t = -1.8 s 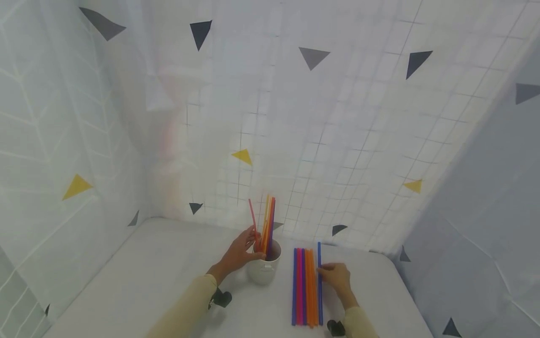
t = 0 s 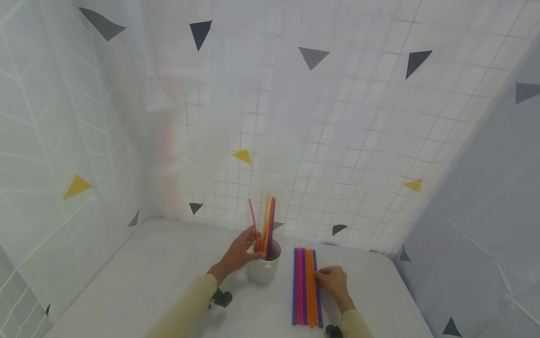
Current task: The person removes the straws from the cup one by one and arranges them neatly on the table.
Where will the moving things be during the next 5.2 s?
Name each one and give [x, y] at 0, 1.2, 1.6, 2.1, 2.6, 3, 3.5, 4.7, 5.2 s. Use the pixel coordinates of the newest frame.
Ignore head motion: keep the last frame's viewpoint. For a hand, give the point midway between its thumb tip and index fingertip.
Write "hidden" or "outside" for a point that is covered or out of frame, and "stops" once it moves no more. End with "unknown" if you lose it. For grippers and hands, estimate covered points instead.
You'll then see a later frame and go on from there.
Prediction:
purple straw: [271, 235] [271, 235] [271, 235] [271, 235] [271, 235] [271, 234] [270, 235] [282, 219] [291, 207]
right hand: [324, 274] [313, 239] [299, 224] [285, 223] [279, 227] [277, 228] [276, 228] [290, 209] [299, 197]

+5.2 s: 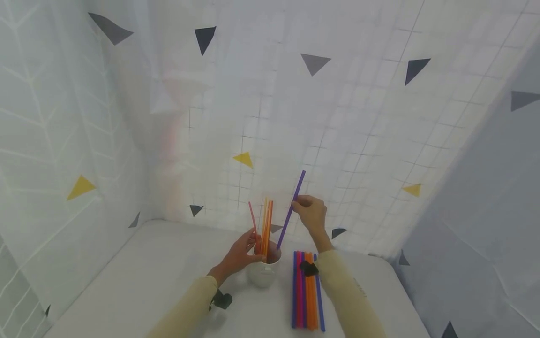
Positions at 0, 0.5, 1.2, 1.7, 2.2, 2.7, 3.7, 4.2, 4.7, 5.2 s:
purple straw: [291, 209] [304, 211] [321, 239] [327, 263] [327, 278] [326, 285] [326, 286] [326, 288] [327, 290] [325, 278]
right hand: [300, 200] [312, 201] [328, 228] [334, 248] [333, 263] [331, 272] [329, 276] [329, 278] [332, 279] [337, 272]

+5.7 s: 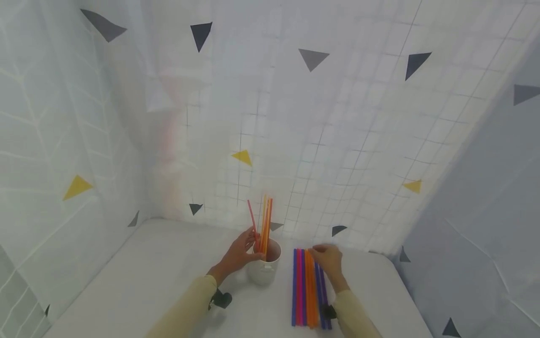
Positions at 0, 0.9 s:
right hand: [317, 249] [280, 224]

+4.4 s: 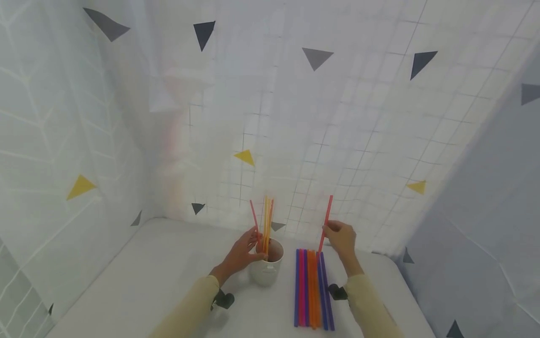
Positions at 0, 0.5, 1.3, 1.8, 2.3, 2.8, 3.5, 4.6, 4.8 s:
thick red straw: [324, 233] [332, 257] [335, 279] [333, 285] [332, 287] [331, 287] [328, 273] stops
right hand: [331, 224] [339, 243] [340, 266] [337, 274] [336, 276] [336, 276] [331, 256] [276, 243] [275, 245]

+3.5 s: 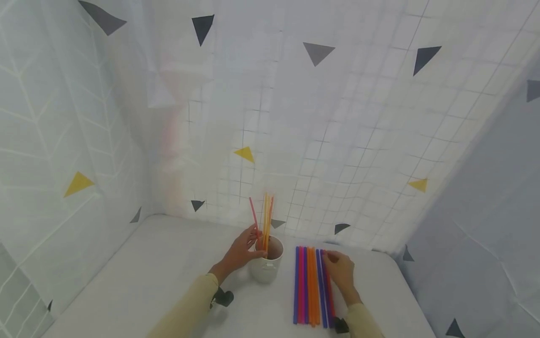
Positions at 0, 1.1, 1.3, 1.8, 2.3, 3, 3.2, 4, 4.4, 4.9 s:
left hand: [268, 237] [268, 237] [268, 237] [267, 237] [268, 236] [261, 222] [261, 222] stops
right hand: [331, 254] [276, 241] stops

